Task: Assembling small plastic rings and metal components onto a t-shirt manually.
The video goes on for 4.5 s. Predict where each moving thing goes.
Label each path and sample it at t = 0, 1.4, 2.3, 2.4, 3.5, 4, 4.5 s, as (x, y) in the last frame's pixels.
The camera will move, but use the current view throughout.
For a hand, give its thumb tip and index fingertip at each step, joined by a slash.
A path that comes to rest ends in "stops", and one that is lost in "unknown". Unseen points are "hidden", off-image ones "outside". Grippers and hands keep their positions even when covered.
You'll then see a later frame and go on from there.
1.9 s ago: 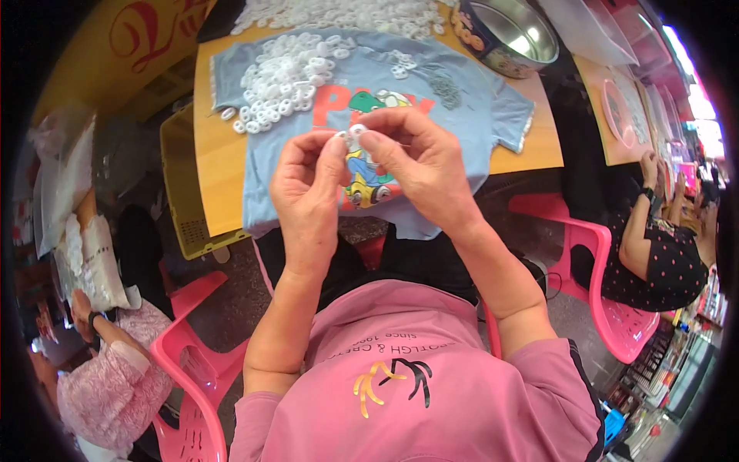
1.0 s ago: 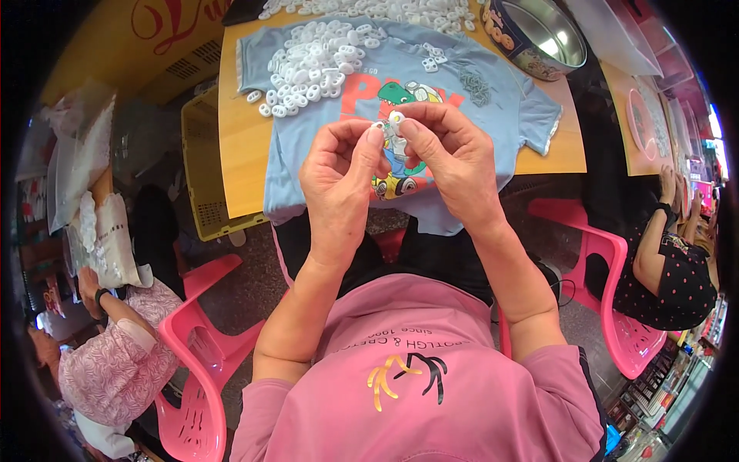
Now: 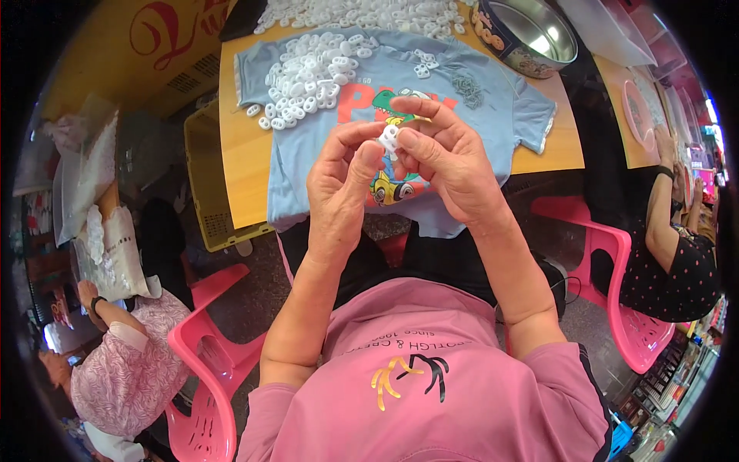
small white plastic ring insert: hidden hidden (414, 126) (408, 139) (418, 160) stops
left hand: (375, 146)/(381, 135) (197, 179)/(173, 166) (409, 140)/(417, 125) (402, 146)/(411, 135) (409, 158)/(416, 160) (412, 156)/(415, 155) unknown
right hand: (405, 133)/(393, 109) (437, 76)/(438, 68) (429, 133)/(430, 123) (424, 149)/(426, 137) (498, 102)/(502, 99) (450, 140)/(437, 136) (440, 149)/(430, 148)

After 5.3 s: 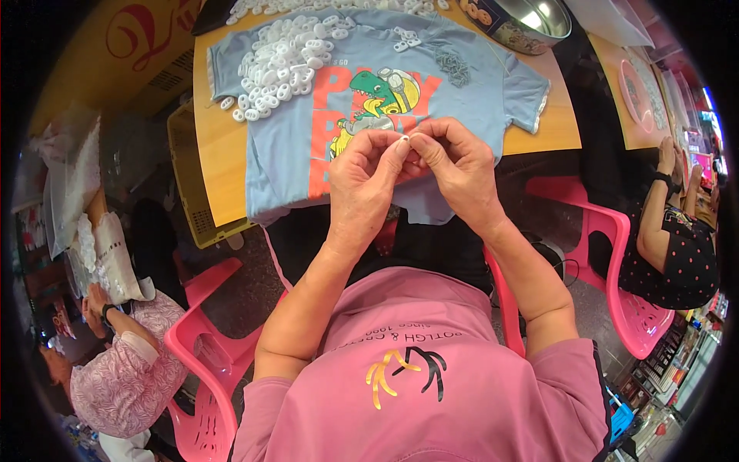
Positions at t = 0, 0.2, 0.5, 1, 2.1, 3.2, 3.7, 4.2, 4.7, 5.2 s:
small white plastic ring insert: (405, 137) (405, 135) (407, 140) (399, 141) (347, 123) (372, 127) (375, 130) (370, 130) stops
white oval plastic cord-lock shell: hidden hidden hidden hidden (365, 75) (395, 115) (390, 115) (387, 116) (379, 121) (395, 105)
left hand: (405, 142)/(407, 142) (404, 138)/(407, 139) (405, 144)/(406, 144) (403, 145)/(401, 147) (346, 125)/(351, 125) (367, 129)/(369, 126) (373, 132)/(372, 131) (369, 132)/(369, 131) (360, 131)/(362, 127) (362, 131)/(367, 129)
right hand: (418, 140)/(415, 134) (424, 134)/(417, 129) (430, 140)/(427, 126) (411, 141)/(416, 141) (369, 72)/(366, 70) (409, 121)/(403, 112) (403, 118)/(397, 109) (403, 120)/(395, 110) (394, 130)/(378, 110) (407, 103)/(391, 98)

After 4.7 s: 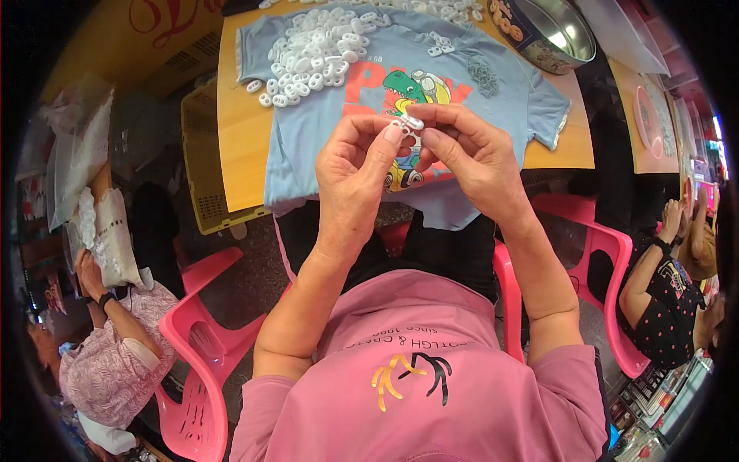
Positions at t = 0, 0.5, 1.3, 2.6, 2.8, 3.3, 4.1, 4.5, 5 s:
small white plastic ring insert: (400, 126) (402, 129) (413, 129) (397, 129) (399, 132) (411, 145) (397, 136) (356, 136) (361, 126)
white oval plastic cord-lock shell: (412, 121) (428, 108) (423, 117) hidden hidden hidden hidden (434, 116) (428, 116)
left hand: (395, 128)/(396, 125) (397, 129)/(400, 128) (409, 130)/(409, 133) (397, 130)/(397, 134) (398, 133)/(400, 136) (404, 143)/(405, 151) (397, 143)/(394, 140) (350, 139)/(355, 135) (357, 129)/(360, 128)
right hand: (428, 131)/(413, 110) (443, 107)/(425, 101) (437, 116)/(425, 107) (443, 106)/(444, 98) (437, 119)/(437, 107) (434, 151)/(441, 132) (412, 137)/(416, 141) (456, 96)/(455, 87) (437, 120)/(438, 106)

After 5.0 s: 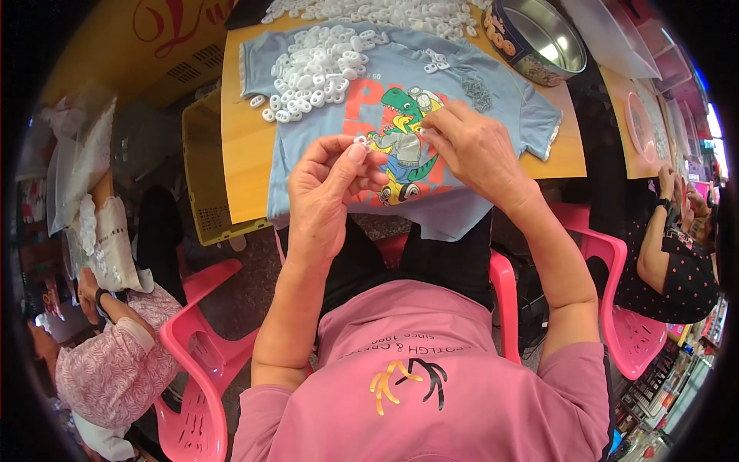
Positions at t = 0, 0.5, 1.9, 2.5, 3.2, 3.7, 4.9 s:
small white plastic ring insert: (360, 142) (397, 145) (403, 143) (417, 138) stops
white oval plastic cord-lock shell: (424, 132) (419, 136) (438, 142) (433, 129) (426, 133) (426, 133) (437, 132)
left hand: (357, 145)/(360, 144) (394, 149)/(392, 148) (402, 146)/(403, 142) (420, 143)/(417, 141) (414, 145)/(409, 146) stops
right hand: (432, 134)/(433, 121) (434, 130)/(419, 123) (446, 150)/(441, 127) (448, 134)/(438, 121) (454, 128)/(439, 119) (431, 146)/(421, 117) (450, 128)/(433, 120)

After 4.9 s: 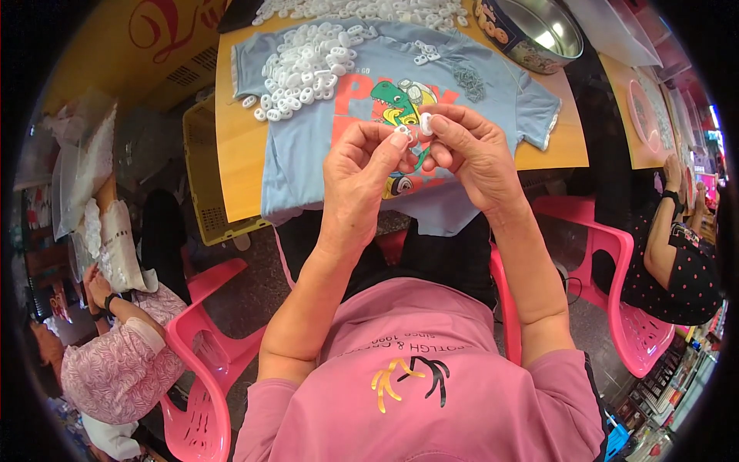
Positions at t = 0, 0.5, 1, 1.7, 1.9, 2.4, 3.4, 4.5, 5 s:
white oval plastic cord-lock shell: (426, 124) (426, 124) (423, 123) (414, 127) (412, 128) (397, 133) (381, 157) hidden hidden
left hand: (399, 134)/(400, 135) (403, 134)/(401, 136) (405, 132)/(403, 134) (405, 135)/(403, 141) (407, 137)/(402, 140) (391, 143)/(390, 142) (393, 165)/(410, 152) unknown
right hand: (440, 119)/(422, 112) (439, 119)/(417, 111) (436, 121)/(416, 109) (422, 130)/(411, 115) (420, 132)/(409, 117) (409, 131)/(399, 118) (399, 162)/(393, 99) (437, 123)/(442, 115) (438, 124)/(443, 115)

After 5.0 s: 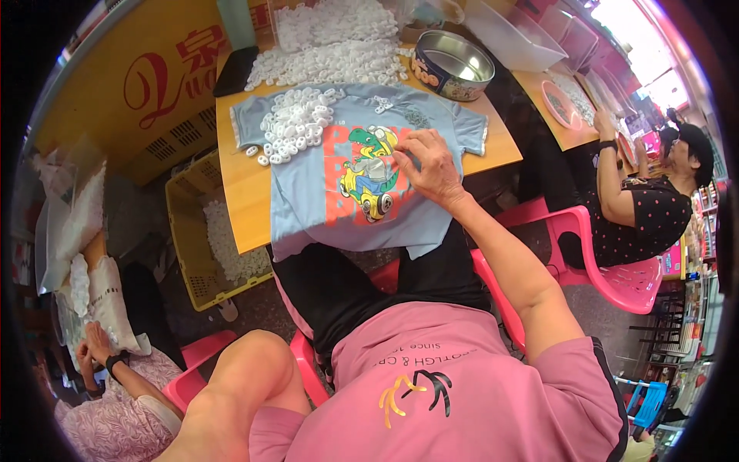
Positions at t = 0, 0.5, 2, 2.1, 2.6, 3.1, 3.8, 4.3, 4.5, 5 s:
right hand: (402, 155)/(404, 148) (400, 157)/(404, 150) (401, 151)/(405, 144) (399, 153)/(404, 146) (399, 154)/(404, 148) (398, 154)/(401, 147) (398, 155)/(400, 148) (403, 151)/(403, 147) (380, 131)/(379, 129) (353, 121)/(356, 116)

